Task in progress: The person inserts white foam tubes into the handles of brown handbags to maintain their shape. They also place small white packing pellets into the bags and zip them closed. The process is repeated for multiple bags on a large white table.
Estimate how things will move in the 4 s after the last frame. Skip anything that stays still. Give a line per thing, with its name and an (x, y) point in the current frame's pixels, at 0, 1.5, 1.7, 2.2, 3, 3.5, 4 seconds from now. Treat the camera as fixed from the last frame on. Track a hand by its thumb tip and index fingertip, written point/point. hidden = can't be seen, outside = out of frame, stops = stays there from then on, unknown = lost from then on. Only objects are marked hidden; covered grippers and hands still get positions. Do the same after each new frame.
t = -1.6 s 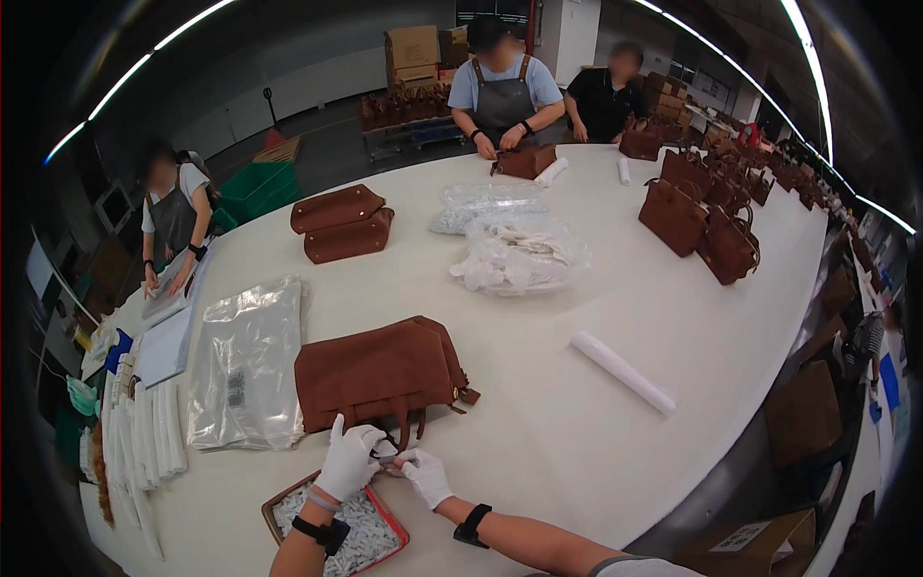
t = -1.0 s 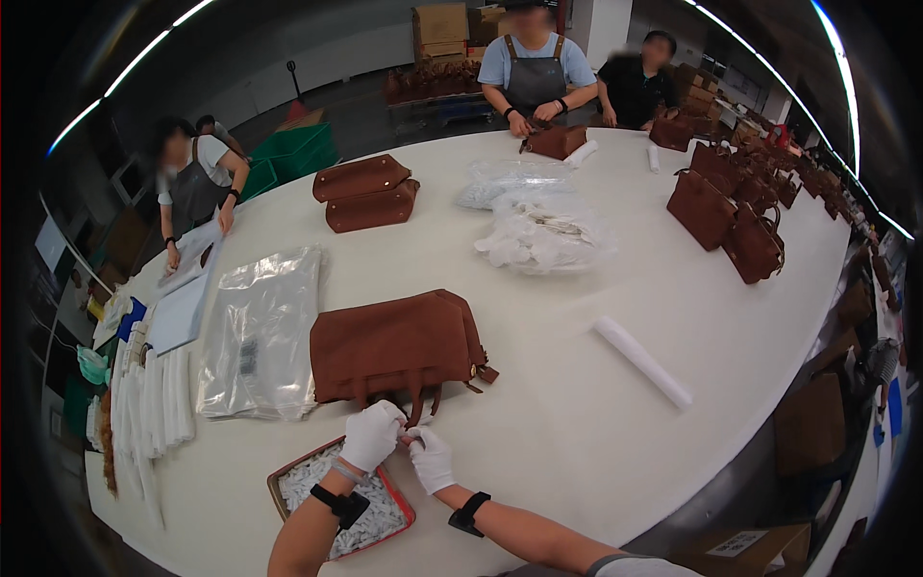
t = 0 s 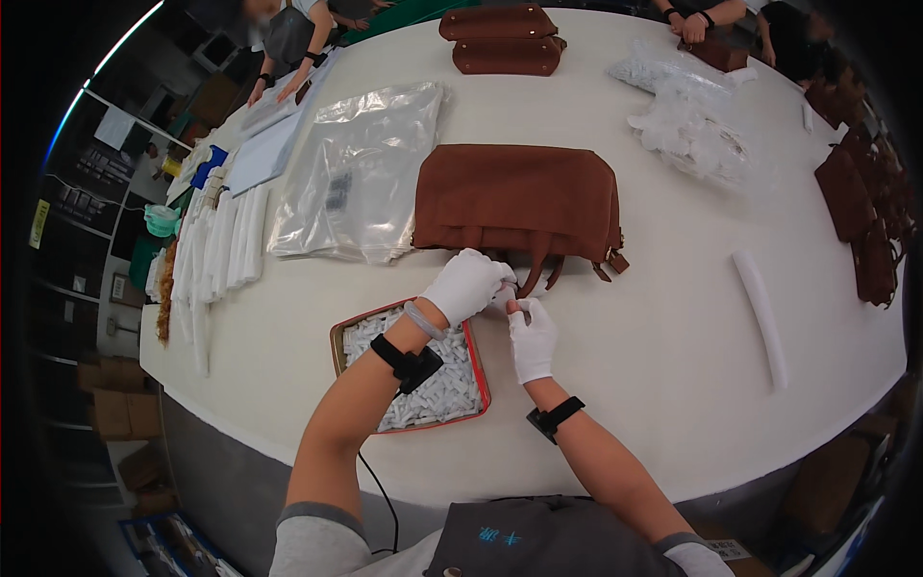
right hand: (510, 301)/(512, 309) (514, 306)/(514, 303) (517, 299)/(517, 290) (511, 307)/(506, 301) (511, 308)/(500, 302) (512, 310)/(503, 301) (524, 304)/(514, 297)

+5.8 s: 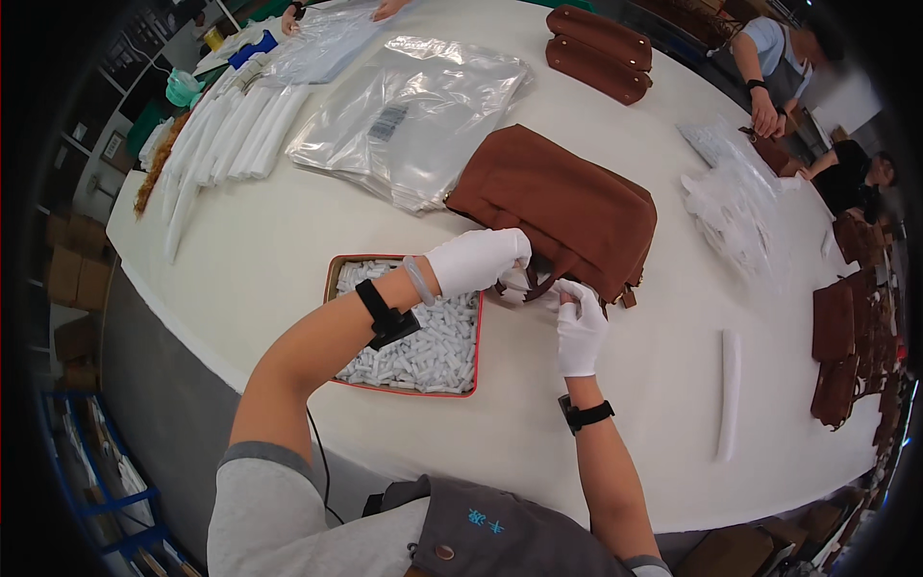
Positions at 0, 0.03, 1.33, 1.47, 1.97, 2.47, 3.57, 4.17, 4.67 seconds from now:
brown handbag: (557, 206) (557, 207) (580, 222) (580, 222) (580, 222) (568, 213) (596, 234) (596, 234) (584, 214)
left hand: (511, 276)/(521, 267) (513, 277)/(523, 267) (593, 446)/(584, 429) (610, 474)/(604, 467) (537, 300)/(507, 270) (521, 283)/(483, 252) (672, 467)/(687, 460) (521, 363)/(522, 353) (486, 284)/(498, 269)
right hand: (566, 301)/(562, 282) (565, 299)/(560, 281) (616, 353)/(599, 330) (642, 394)/(621, 371) (671, 450)/(645, 430) (640, 456)/(625, 449) (598, 545)/(590, 549) (633, 513)/(622, 512) (639, 484)/(639, 479)

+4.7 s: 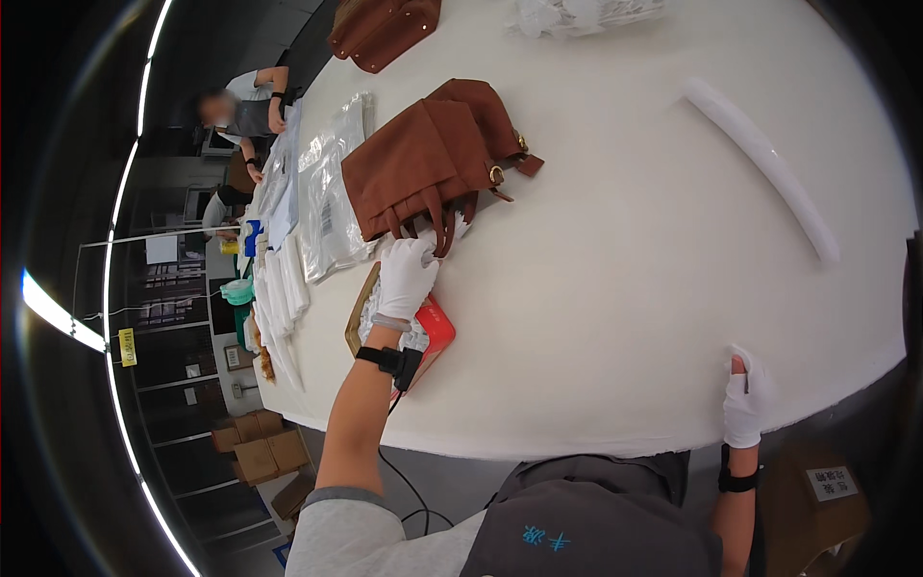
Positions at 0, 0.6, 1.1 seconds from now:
right hand: (736, 358)/(736, 350) (741, 357)/(742, 349) (732, 325)/(732, 322)

